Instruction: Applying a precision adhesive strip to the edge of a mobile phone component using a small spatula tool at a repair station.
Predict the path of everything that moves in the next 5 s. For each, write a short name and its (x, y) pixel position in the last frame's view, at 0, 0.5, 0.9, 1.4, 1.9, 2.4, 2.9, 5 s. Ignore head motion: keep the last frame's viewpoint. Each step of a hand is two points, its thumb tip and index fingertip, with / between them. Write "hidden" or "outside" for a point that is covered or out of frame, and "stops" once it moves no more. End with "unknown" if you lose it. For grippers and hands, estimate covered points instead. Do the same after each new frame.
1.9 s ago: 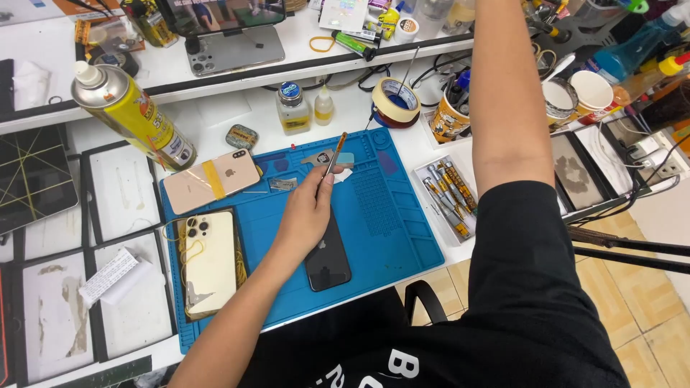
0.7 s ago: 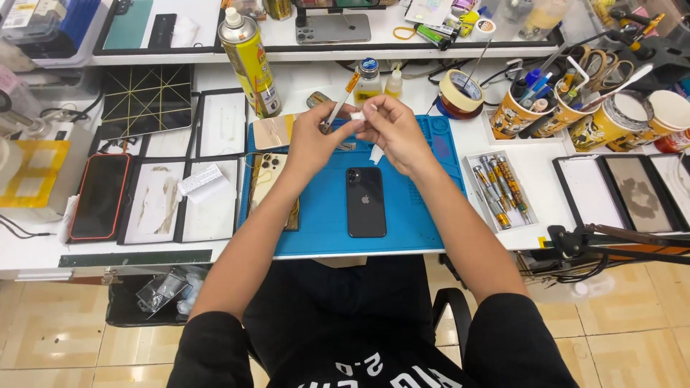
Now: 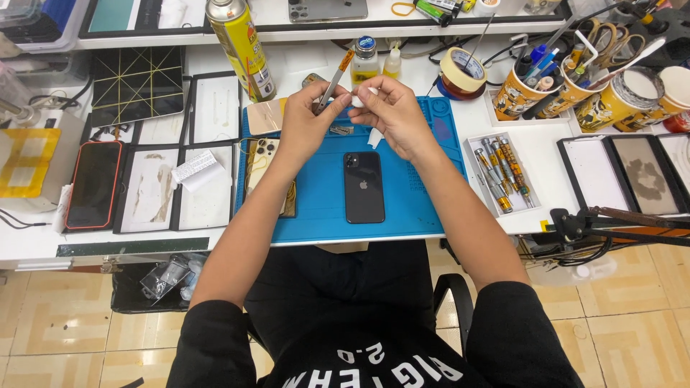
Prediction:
metal spatula tool with orange-taped handle: (336, 78) (343, 85) (335, 74) (326, 74) (332, 75) (329, 72) (333, 75) (321, 94)
white cotton wad: (362, 99) (367, 99) (370, 97) (373, 94) (392, 98) (435, 140) (397, 141) (397, 141)
left hand: (349, 93)/(348, 92) (349, 93)/(349, 96) (341, 90)/(343, 91) (346, 97)/(338, 94) (345, 98)/(345, 86) (343, 91)/(338, 97) (345, 96)/(344, 95) (327, 99)/(324, 100)
right hand: (359, 90)/(356, 90) (353, 101)/(354, 90) (353, 100)/(354, 90) (358, 96)/(356, 87) (373, 107)/(376, 105) (414, 125)/(427, 145) (405, 125)/(418, 133) (297, 5)/(303, 42)

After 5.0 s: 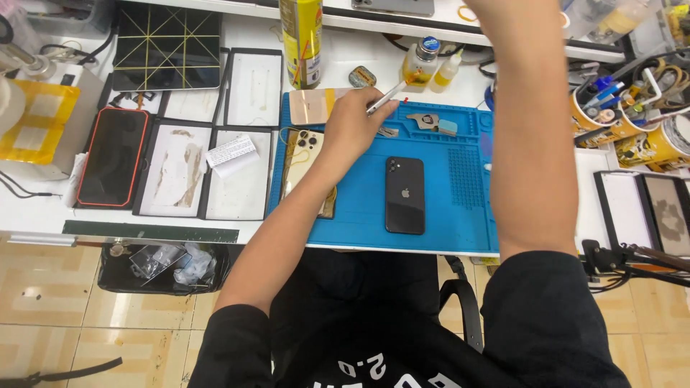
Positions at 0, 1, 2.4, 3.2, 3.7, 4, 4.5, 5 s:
metal spatula tool with orange-taped handle: (388, 97) (577, 88) (508, 123) (516, 92) (498, 99) stops
left hand: (395, 104)/(389, 104) (419, 95)/(403, 118) (419, 101)/(421, 99) (429, 109)/(426, 106) (429, 102)/(429, 97) (431, 104)/(429, 100) (436, 111)/(431, 107) (435, 116)/(432, 111)
right hand: (432, 7)/(428, 49) (597, 80)/(573, 73) (489, 112)/(493, 140) (492, 86)/(492, 88) (476, 96)/(465, 93) (475, 97)/(462, 94) (472, 100)/(461, 97) (470, 103)/(461, 102)

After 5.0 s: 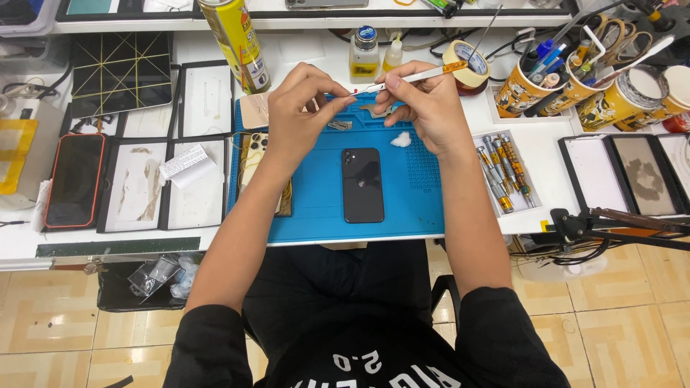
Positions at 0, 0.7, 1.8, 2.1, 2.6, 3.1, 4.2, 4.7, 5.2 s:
metal spatula tool with orange-taped handle: (414, 78) (413, 78) (413, 76) (413, 76) (411, 59) outside outside (329, 2) (352, 15)
left hand: (354, 98)/(347, 93) (355, 98)/(346, 94) (352, 95)/(345, 89) (352, 94)/(345, 92) (248, 18)/outside (247, 7)/outside (245, 9)/outside stops
right hand: (385, 80)/(380, 81) (386, 79)/(381, 80) (388, 78)/(381, 77) (387, 78)/(380, 77) (391, 55)/(384, 54) outside outside stops

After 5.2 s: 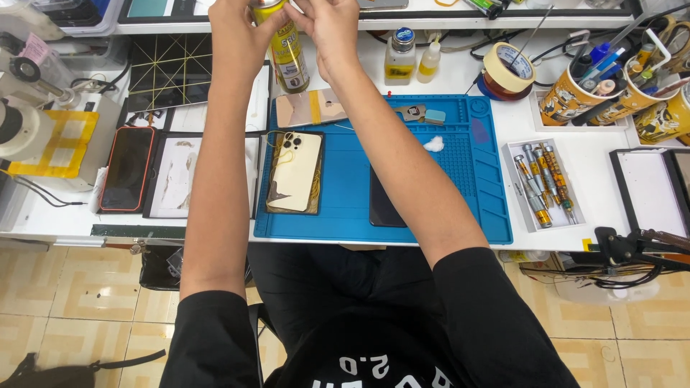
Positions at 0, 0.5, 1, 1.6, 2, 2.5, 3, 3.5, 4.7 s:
metal spatula tool with orange-taped handle: (392, 18) (419, 33) (526, 152) (528, 148) (525, 150) (529, 150) (537, 150) (520, 213) (472, 265)
black iPhone: (383, 198) (383, 198) (383, 198) (383, 198) (400, 195) (398, 190) (410, 189) (403, 219) (402, 220)
left hand: (286, 10)/outside (293, 25)/outside outside (375, 213)/(430, 209) (380, 216)/(424, 216) (382, 212)/(426, 209) (409, 197)/(441, 191) (418, 218)/(414, 211) (415, 223)/(416, 220)
right hand: outside (394, 30)/(389, 16) (511, 131)/(500, 130) (518, 131)/(504, 131) (515, 132)/(500, 132) (520, 132)/(504, 133) (534, 132)/(509, 131) (513, 204)/(488, 202) (433, 242)/(427, 245)

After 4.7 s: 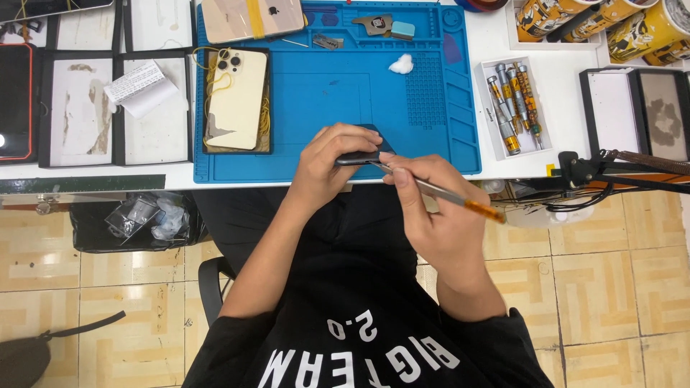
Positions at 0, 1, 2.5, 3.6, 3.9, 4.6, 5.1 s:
metal spatula tool with orange-taped handle: (442, 193) (463, 182) (461, 192) (440, 208) (450, 198) (469, 192) (499, 172)
black iPhone: (361, 149) (365, 147) (366, 148) (364, 149) (363, 151) (370, 153) (358, 133)
left hand: (376, 153)/(378, 148) (378, 151)/(378, 147) (378, 151)/(379, 149) (378, 152)/(379, 149) (379, 154)/(379, 152) (385, 157)/(393, 142) (377, 132)/(375, 105)
right hand: (397, 169)/(391, 174) (424, 162)/(410, 166) (419, 167)/(403, 170) (401, 179)/(389, 182) (412, 175)/(399, 178) (427, 173)/(414, 176) (484, 154)/(458, 162)

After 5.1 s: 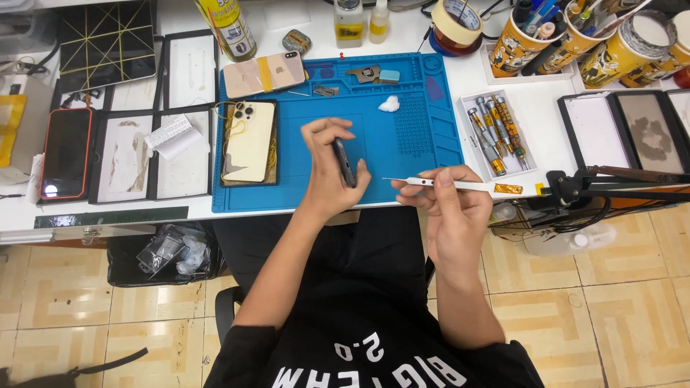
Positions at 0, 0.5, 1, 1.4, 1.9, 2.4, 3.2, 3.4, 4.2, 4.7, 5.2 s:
metal spatula tool with orange-taped handle: (458, 185) (436, 213) (423, 217) (407, 231) (419, 209) (432, 192) (449, 174) (437, 180) (382, 214) (444, 123) (394, 105)
black iPhone: (344, 162) (347, 180) (340, 182) (343, 183) (341, 181) (349, 177) (345, 155) stops
left hand: (361, 160)/(354, 137) (373, 167)/(339, 187) (370, 170)/(333, 190) (374, 177)/(335, 190) (373, 176)/(333, 188) (361, 180)/(336, 182) (343, 191)/(362, 182) (333, 193)/(356, 179) (332, 237)/(333, 226) (219, 258)/(228, 269) (219, 273)/(196, 280)
right hand: (442, 171)/(424, 180) (411, 196)/(395, 199) (393, 200)/(382, 201) (377, 206)/(369, 207) (388, 193)/(377, 197) (417, 180)/(401, 187) (441, 164)/(426, 169) (424, 171)/(412, 176) (359, 211)/(352, 220) (424, 132)/(407, 150) (385, 109)/(391, 100)

